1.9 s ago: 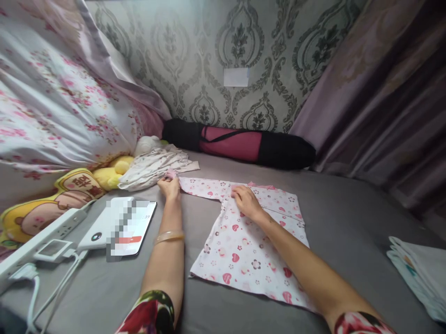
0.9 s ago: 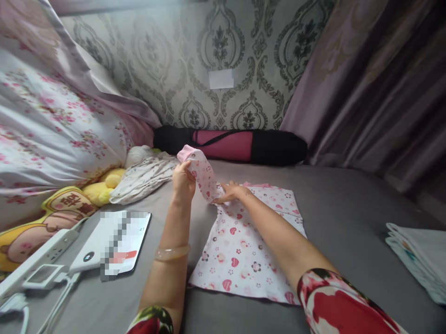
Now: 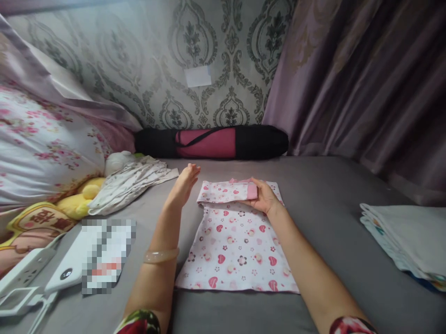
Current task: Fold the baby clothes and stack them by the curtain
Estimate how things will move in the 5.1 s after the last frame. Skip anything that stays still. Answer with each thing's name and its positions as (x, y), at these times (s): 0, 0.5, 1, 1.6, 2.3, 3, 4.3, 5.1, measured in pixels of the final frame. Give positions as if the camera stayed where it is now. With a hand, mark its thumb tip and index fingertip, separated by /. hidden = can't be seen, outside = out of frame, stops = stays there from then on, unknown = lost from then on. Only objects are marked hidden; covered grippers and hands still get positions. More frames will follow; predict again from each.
left hand: (190, 164)/(197, 166) (203, 177)/(204, 176) (217, 191)/(219, 183) (218, 198)/(217, 188) (216, 197)/(214, 187) (225, 187)/(219, 179) (240, 194)/(238, 186) (231, 192)/(227, 184)
right hand: (249, 180)/(240, 182) (261, 177)/(260, 169) (265, 185)/(263, 178) (270, 194)/(269, 190) (274, 194)/(273, 190) (260, 188)/(267, 179) (244, 193)/(247, 183) (243, 192)/(243, 183)

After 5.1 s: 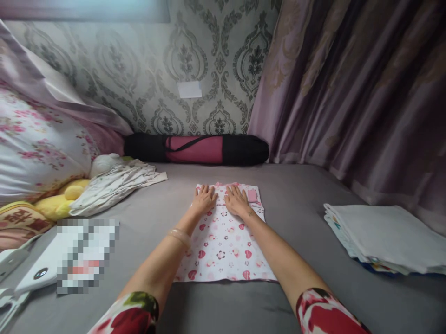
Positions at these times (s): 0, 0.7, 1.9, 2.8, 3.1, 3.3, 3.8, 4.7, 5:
pink patterned baby shirt: (224, 232) (224, 232) (223, 229) (223, 230) (223, 233) (223, 234) (223, 244) (226, 211) (225, 210)
left hand: (216, 193)/(213, 187) (205, 190)/(202, 186) (174, 269)/(173, 246) (169, 262)/(176, 252) (165, 270)/(180, 260) (160, 277)/(177, 268) (163, 275)/(174, 272) (192, 198)/(192, 197) (192, 194)/(191, 192)
right hand: (226, 194)/(228, 186) (247, 191)/(249, 184) (275, 283)/(262, 264) (275, 269)/(261, 262) (281, 273)/(263, 267) (286, 277)/(266, 272) (287, 283)/(271, 280) (259, 195)/(255, 194) (258, 194)/(256, 191)

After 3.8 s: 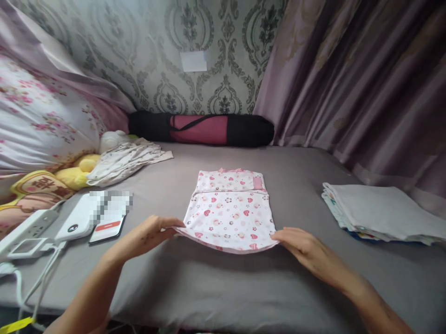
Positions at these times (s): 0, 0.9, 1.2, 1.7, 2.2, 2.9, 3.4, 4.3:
pink patterned baby shirt: (229, 211) (230, 187) stops
left hand: (178, 231)/(186, 231) (198, 175)/(199, 174) (198, 171)/(197, 170) (199, 169)/(197, 171) (200, 170)/(196, 170) (221, 184)/(216, 175) (215, 180)/(206, 173) (208, 180)/(202, 172)
right hand: (283, 242)/(269, 239) (262, 174)/(258, 173) (261, 173)/(259, 171) (260, 173)/(261, 175) (259, 172)/(261, 174) (227, 185)/(228, 176) (248, 182)/(254, 174) (248, 182)/(252, 173)

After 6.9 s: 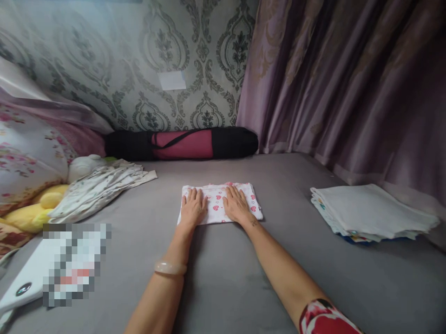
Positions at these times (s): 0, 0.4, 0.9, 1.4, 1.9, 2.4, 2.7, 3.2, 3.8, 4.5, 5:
pink patterned baby shirt: (219, 203) (219, 203) (219, 203) (219, 203) (219, 203) (219, 203) (219, 203) (219, 203) (222, 202) (223, 201) (229, 203)
left hand: (205, 198)/(200, 190) (197, 196)/(190, 189) (192, 194)/(190, 191) (183, 194)/(180, 187) (177, 193)/(172, 187) (174, 194)/(175, 187) (173, 194)/(174, 187) (196, 195)/(199, 189) (194, 192)/(199, 189) (194, 194)/(201, 185) (180, 200)/(184, 197)
right hand: (225, 197)/(228, 186) (239, 192)/(244, 183) (243, 190)/(246, 184) (227, 194)/(231, 184) (208, 197)/(214, 187) (185, 198)/(189, 187) (181, 200)/(184, 190) (232, 187)/(235, 181) (245, 186)/(245, 186) (241, 183)/(238, 183) (254, 186)/(247, 182)

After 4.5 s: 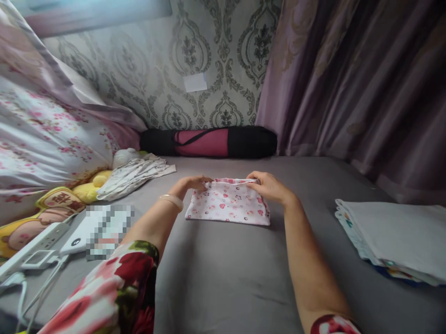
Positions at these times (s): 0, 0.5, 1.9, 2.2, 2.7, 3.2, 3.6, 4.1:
left hand: (204, 190)/(212, 183) (187, 193)/(192, 191) (215, 188)/(221, 184) (228, 188)/(231, 182) (221, 186)/(219, 181) (210, 186)/(208, 182) (208, 185)/(208, 182) (214, 185)/(211, 182)
right hand: (248, 184)/(245, 184) (255, 188)/(251, 183) (238, 187)/(235, 180) (229, 194)/(229, 184) (240, 190)/(242, 183) (250, 189)/(255, 184) (254, 188)/(261, 183) (248, 188)/(253, 182)

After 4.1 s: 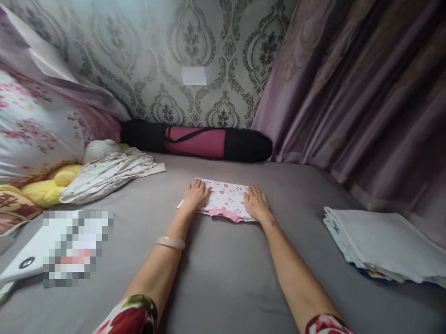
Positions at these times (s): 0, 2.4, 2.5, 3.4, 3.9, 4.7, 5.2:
right hand: (245, 193)/(249, 187) (193, 186)/(200, 178) (196, 187)/(204, 180) (233, 195)/(239, 187) (249, 197)/(255, 189) (258, 200)/(258, 198) (253, 199)/(253, 198)

